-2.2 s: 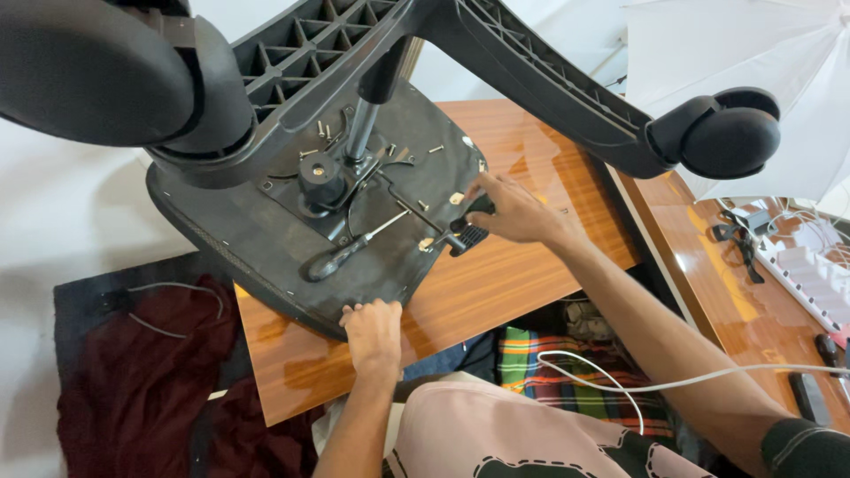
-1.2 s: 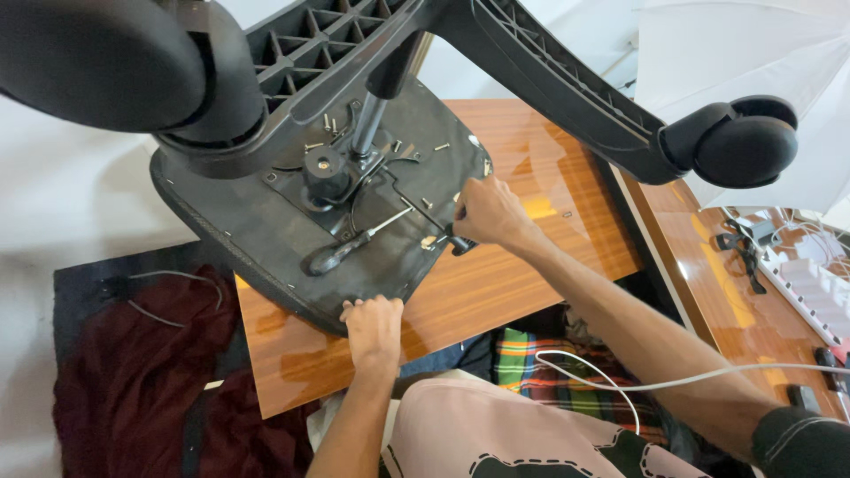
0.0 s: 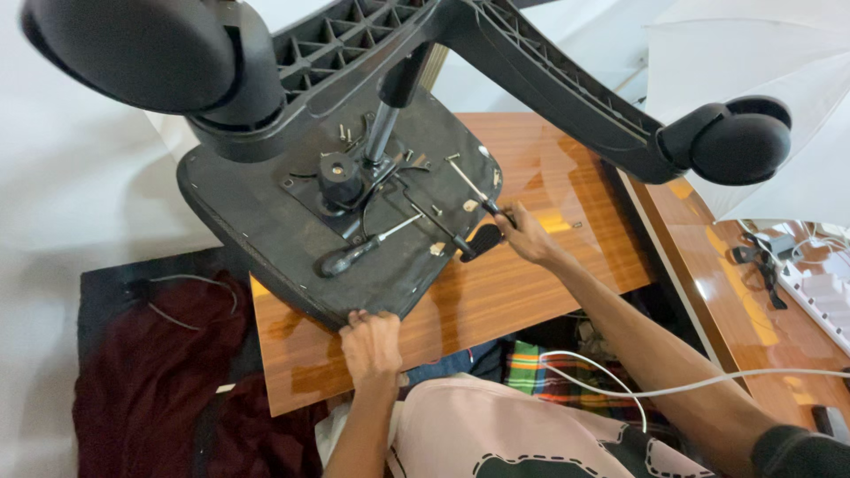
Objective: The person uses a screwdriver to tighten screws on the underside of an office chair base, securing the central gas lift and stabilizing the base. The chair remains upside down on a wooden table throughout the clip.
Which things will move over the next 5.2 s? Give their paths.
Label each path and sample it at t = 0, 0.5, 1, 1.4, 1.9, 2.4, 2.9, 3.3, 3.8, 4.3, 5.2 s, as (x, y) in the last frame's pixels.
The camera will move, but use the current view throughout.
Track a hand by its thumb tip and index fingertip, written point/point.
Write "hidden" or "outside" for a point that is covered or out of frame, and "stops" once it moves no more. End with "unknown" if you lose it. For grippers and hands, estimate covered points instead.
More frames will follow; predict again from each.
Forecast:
black office chair: (376, 149) (378, 158) (386, 158) (383, 148) (381, 148) (378, 148) (377, 137) (381, 125) (384, 134) (391, 138) (386, 151)
black-handled screwdriver: (483, 198) (483, 213) (484, 217) (480, 197) (477, 193) (474, 188) (501, 132) (479, 132) (497, 140) (518, 166) (465, 304)
left hand: (379, 333)/(378, 325) (367, 318)/(353, 327) (375, 323)/(344, 320) (375, 326)/(325, 315) (377, 325)/(319, 319) (394, 334)/(322, 324) (414, 326)/(366, 331) (415, 320)/(381, 310) (407, 320)/(385, 321) (385, 331)/(376, 325) (226, 234)/(195, 226)
right hand: (493, 217)/(499, 214) (478, 246)/(490, 248) (479, 246)/(490, 250) (480, 226)/(488, 229) (478, 221)/(487, 223) (473, 218)/(484, 220) (500, 160)/(503, 156) (482, 156)/(485, 143) (488, 165)/(503, 158) (505, 189)/(510, 192) (453, 309)/(453, 303)

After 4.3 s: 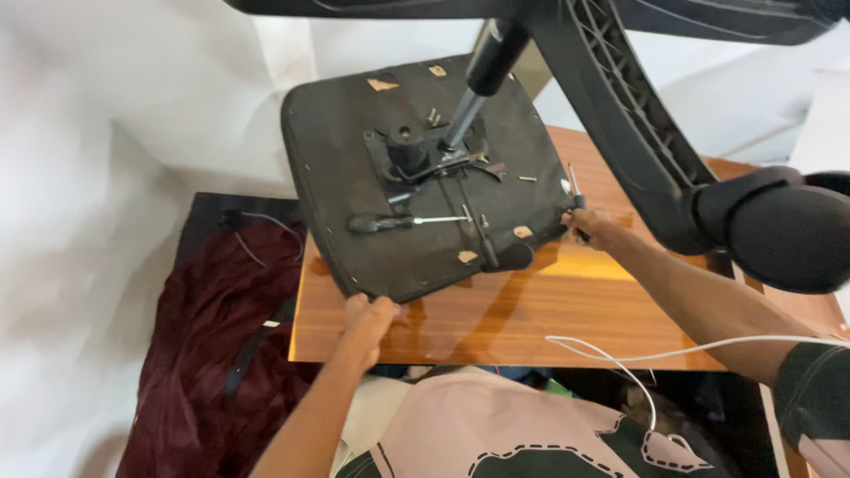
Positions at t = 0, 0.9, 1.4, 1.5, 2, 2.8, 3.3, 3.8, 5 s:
black-handled screwdriver: (578, 199) (483, 316) (522, 299) (523, 298) (519, 303) (522, 311) (550, 292) (509, 277) (503, 231)
small metal screw: (483, 220) (483, 220) hidden hidden hidden hidden (417, 259) (416, 250) hidden
left hand: (394, 306)/(389, 300) (291, 181)/(270, 167) (412, 215)/(415, 210) (417, 210)/(417, 209) (405, 193)/(404, 189) (433, 218)/(440, 216) (420, 267)/(420, 262) (421, 253)/(422, 254) (441, 215)/(436, 216)
right hand: (559, 218)/(563, 223) (470, 316)/(471, 311) (510, 308)/(514, 315) (512, 309)/(517, 317) (511, 315)/(518, 325) (518, 329)/(518, 339) (560, 318)/(564, 326) (525, 308)/(523, 295) (521, 244)/(525, 234)

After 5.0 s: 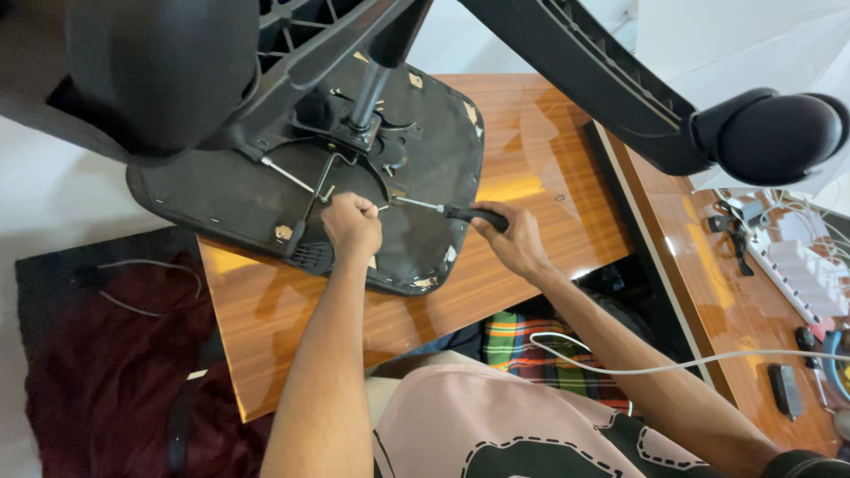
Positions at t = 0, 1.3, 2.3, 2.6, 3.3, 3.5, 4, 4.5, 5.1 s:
black-handled screwdriver: (452, 211) (451, 197) (416, 161) (419, 165) (416, 211) (407, 223) (449, 181) (459, 189) (447, 183)
small metal screw: hidden (386, 219) (379, 221) (379, 223) (382, 209) (382, 211) (389, 207) (391, 204) (396, 201)
left hand: (374, 206)/(368, 209) (394, 225)/(387, 222) (386, 220)/(377, 214) (384, 221)/(377, 219) (385, 206)/(382, 207) (390, 210)/(384, 210) (390, 204)/(387, 203) (387, 206)/(386, 202) (396, 205)/(382, 207)
right hand: (475, 221)/(475, 208) (478, 200)/(476, 189) (418, 153)/(427, 129) (439, 164)/(429, 141) (431, 234)/(426, 212) (417, 252)/(413, 231) (464, 179)/(472, 175) (475, 193)/(482, 185) (465, 180)/(469, 175)

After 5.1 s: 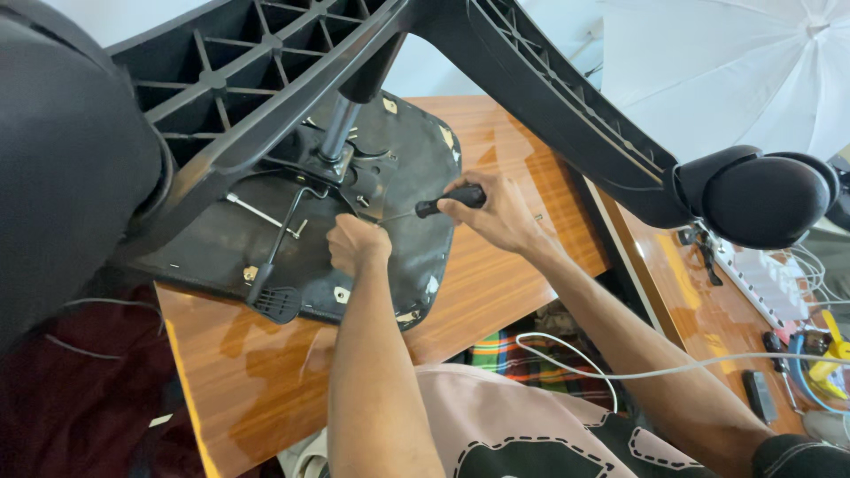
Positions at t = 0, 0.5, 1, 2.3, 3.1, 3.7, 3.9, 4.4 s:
black-handled screwdriver: (426, 208) (429, 208) (425, 209) (421, 210) (412, 204) (404, 196) stops
left hand: (376, 227)/(362, 230) (371, 226)/(357, 230) (372, 255)/(373, 241) (398, 280)/(381, 240) (396, 282)/(380, 241) (392, 282)/(378, 243) stops
right hand: (444, 205)/(448, 199) (444, 204)/(450, 197) (443, 203)/(447, 196) (439, 206)/(445, 195) (425, 190)/(437, 162) (411, 193)/(417, 155) (410, 174)/(420, 144) (406, 190)/(407, 137)

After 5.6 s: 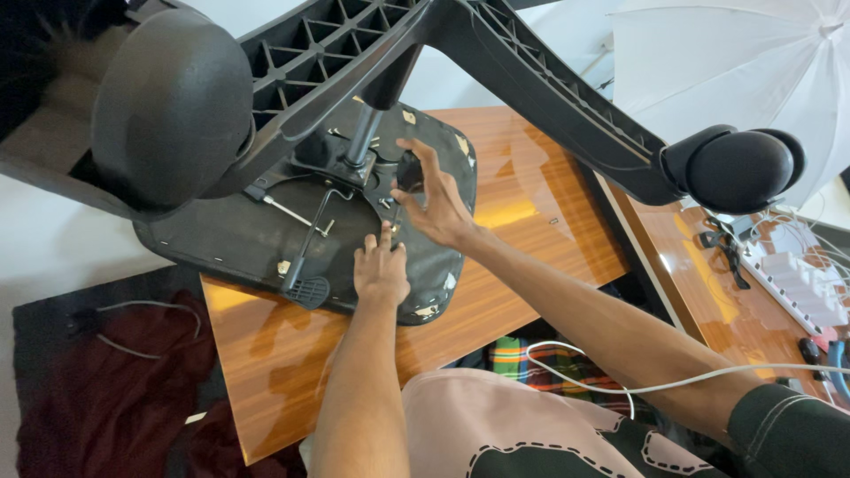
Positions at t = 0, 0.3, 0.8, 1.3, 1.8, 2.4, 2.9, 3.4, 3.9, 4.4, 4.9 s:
left hand: (400, 280)/(401, 246) (396, 278)/(400, 245) (396, 275)/(401, 245) (394, 274)/(399, 245) (393, 278)/(399, 247) (394, 278)/(398, 247) (394, 279)/(398, 247) (395, 284)/(399, 246) (381, 270)/(383, 273) (375, 251)/(376, 246) (381, 282)/(379, 255)
right hand: (394, 193)/(404, 139) (405, 198)/(420, 139) (403, 198)/(422, 137) (401, 198)/(415, 139) (398, 199)/(421, 142) (400, 203)/(433, 141) (412, 194)/(426, 137) (395, 202)/(417, 147) (409, 198)/(434, 142) (409, 196)/(423, 139) (397, 200)/(426, 143)

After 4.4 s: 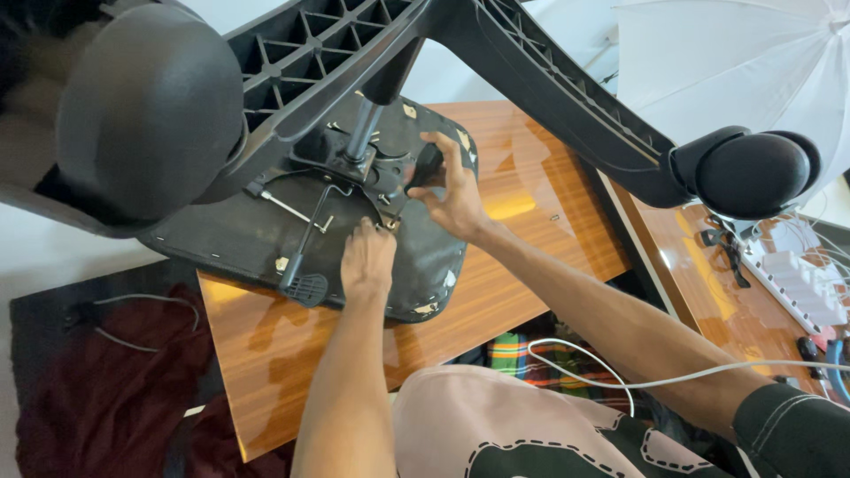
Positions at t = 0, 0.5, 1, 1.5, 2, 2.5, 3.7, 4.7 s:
left hand: (376, 247)/(377, 242) (382, 278)/(380, 251) (385, 278)/(382, 259) (383, 274)/(383, 266) (386, 275)/(388, 271) stops

